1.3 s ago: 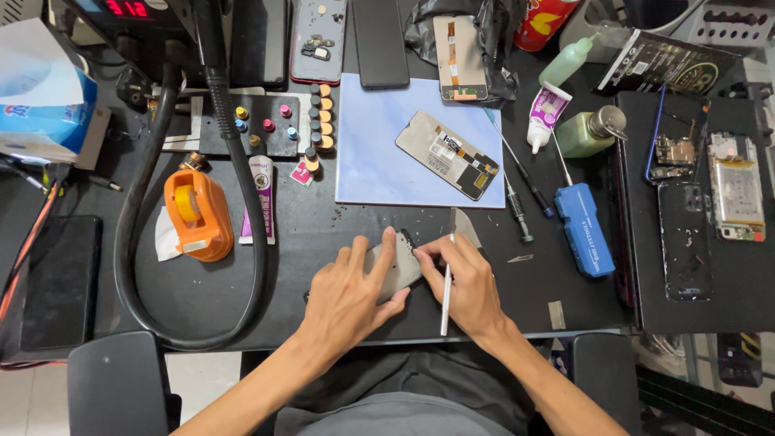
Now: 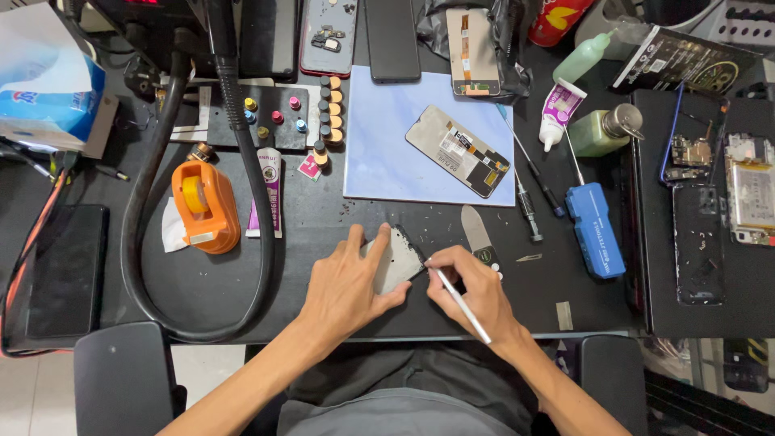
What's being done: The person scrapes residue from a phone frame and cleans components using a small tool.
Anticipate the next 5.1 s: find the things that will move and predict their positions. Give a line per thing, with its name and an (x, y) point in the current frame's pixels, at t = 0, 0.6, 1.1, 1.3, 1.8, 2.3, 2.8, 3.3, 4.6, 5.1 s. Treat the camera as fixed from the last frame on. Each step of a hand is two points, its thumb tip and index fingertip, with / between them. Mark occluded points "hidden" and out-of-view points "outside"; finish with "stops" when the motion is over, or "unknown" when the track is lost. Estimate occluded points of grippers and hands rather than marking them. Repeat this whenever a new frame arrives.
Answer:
gray phone frame: (389, 268) (386, 267) (386, 266) (387, 266) (387, 267) (386, 268) (382, 268) (382, 269) (368, 264) (367, 264)
silver precision craft knife: (455, 297) (460, 311) (455, 303) (454, 301) (446, 296) (443, 297) (440, 285) (442, 284) (454, 279) (449, 279)
left hand: (406, 290)/(383, 226) (404, 289)/(381, 225) (405, 288)/(380, 226) (404, 290)/(381, 228) (404, 289)/(381, 228) (403, 289)/(380, 226) (401, 290)/(380, 225) (401, 290)/(380, 223) (384, 297)/(383, 230) (380, 296)/(384, 230)
right hand: (432, 279)/(434, 261) (437, 288)/(443, 277) (431, 284)/(439, 275) (428, 281)/(436, 272) (424, 281)/(430, 272) (420, 277)/(427, 270) (413, 260)/(423, 257) (410, 263)/(425, 258) (424, 264)/(434, 255) (424, 266)/(429, 257)

